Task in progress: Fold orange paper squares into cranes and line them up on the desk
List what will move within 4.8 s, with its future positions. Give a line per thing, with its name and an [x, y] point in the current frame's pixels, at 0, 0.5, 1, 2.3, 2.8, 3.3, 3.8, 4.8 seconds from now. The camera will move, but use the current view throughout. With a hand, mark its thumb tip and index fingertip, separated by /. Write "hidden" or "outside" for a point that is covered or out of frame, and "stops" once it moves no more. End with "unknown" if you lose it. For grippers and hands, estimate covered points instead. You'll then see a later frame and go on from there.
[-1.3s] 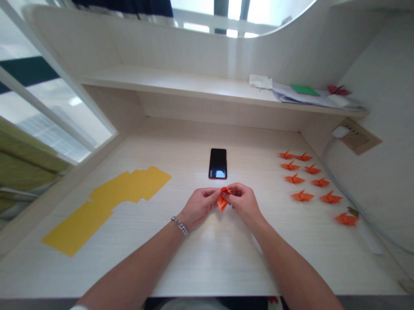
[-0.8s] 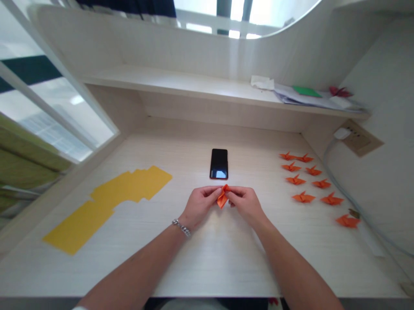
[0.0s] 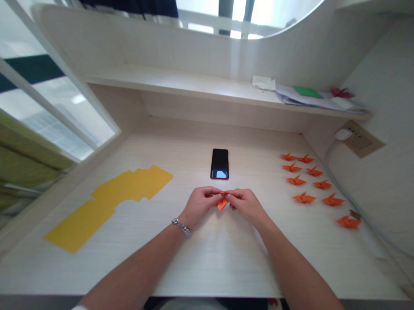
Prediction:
partly folded orange paper: [223, 201] [223, 204] [225, 207] [224, 200] [224, 197] [223, 196] [223, 197] [227, 192]
left hand: [225, 196]/[225, 195] [227, 199]/[228, 201] [227, 203]/[228, 205] [225, 195]/[226, 195] [223, 193]/[225, 190] stops
right hand: [227, 197]/[221, 197] [226, 195]/[223, 194] [227, 195]/[224, 195] [226, 193]/[224, 191] [226, 192]/[224, 191] [224, 194]/[224, 192] [225, 195]/[225, 192] [229, 190]/[229, 188]

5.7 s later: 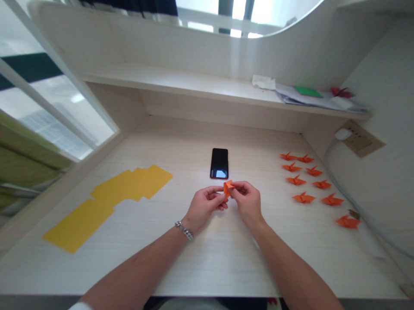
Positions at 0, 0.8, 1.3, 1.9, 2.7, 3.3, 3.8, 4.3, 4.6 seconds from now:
partly folded orange paper: [228, 189] [229, 188] [225, 194] [224, 198] [224, 192] [227, 198] [224, 195] [223, 191] [222, 191]
left hand: [227, 196]/[228, 190] [228, 197]/[228, 189] [223, 193]/[223, 186] [222, 196]/[222, 193] [227, 199]/[225, 200] [223, 196]/[225, 200] [223, 193]/[222, 196] [221, 191]/[218, 188] [221, 191]/[221, 188]
right hand: [230, 188]/[231, 185] [232, 187]/[233, 184] [227, 191]/[227, 188] [229, 194]/[225, 191] [226, 193]/[228, 185] [227, 191]/[226, 194] [226, 190]/[225, 193] [225, 190]/[224, 192] [223, 194]/[223, 192]

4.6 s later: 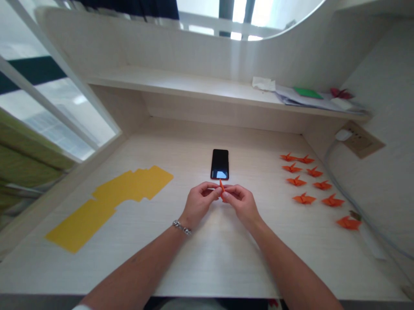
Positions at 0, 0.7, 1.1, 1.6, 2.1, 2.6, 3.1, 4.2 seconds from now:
partly folded orange paper: [223, 191] [223, 191] [222, 191] [222, 193] [224, 198] stops

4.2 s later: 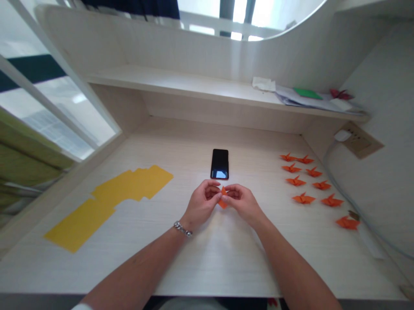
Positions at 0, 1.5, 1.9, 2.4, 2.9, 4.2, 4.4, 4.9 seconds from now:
partly folded orange paper: [223, 198] [217, 202] [214, 202] [224, 188] [224, 188] [222, 195] [221, 190] [225, 191]
right hand: [222, 196]/[224, 190] [217, 198]/[220, 203] [217, 200]/[219, 202] [227, 190]/[227, 181] [226, 191]/[227, 186] [224, 193]/[230, 191] [226, 191]/[225, 188] [226, 190]/[223, 187]

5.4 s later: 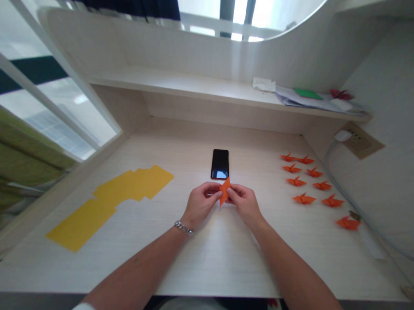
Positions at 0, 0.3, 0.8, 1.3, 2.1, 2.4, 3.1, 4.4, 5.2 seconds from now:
partly folded orange paper: [224, 191] [225, 190] [224, 190] [222, 196] [220, 197] [221, 195] [223, 192] [224, 199] [224, 203]
left hand: [224, 193]/[223, 188] [223, 194]/[222, 188] [222, 193]/[220, 190] [224, 195]/[218, 190] [223, 192]/[221, 194] [221, 191]/[220, 191] [222, 190]/[220, 186] [224, 198]/[224, 196] [224, 200]/[224, 198]
right hand: [227, 190]/[223, 186] [228, 189]/[225, 185] [230, 188]/[226, 190] [224, 195]/[230, 192] [221, 197]/[225, 188] [222, 199]/[223, 195] [230, 190]/[228, 188] [225, 199]/[223, 195] [226, 199]/[224, 196]

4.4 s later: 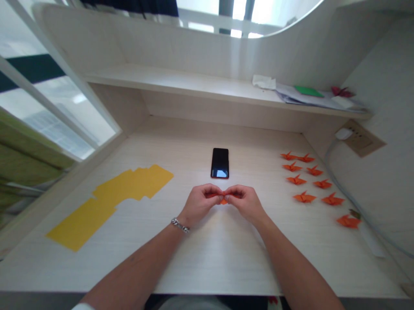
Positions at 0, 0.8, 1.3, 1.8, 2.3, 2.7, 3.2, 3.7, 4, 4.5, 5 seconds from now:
left hand: [224, 197]/[224, 195] [224, 199]/[224, 197] [222, 198]/[223, 197] [224, 195]/[224, 194] [223, 193]/[223, 192] [223, 194]/[223, 193] [223, 194]/[221, 190] [223, 195]/[219, 190] [222, 193]/[217, 186] [221, 194]/[217, 188] [218, 187]/[218, 179]
right hand: [225, 198]/[223, 194] [225, 198]/[224, 195] [226, 196]/[224, 194] [225, 196]/[224, 193] [224, 194]/[224, 193] [224, 195]/[223, 193] [224, 195]/[223, 193] [223, 195]/[225, 193] [224, 194]/[227, 189] [225, 196]/[229, 190] [226, 192]/[227, 186]

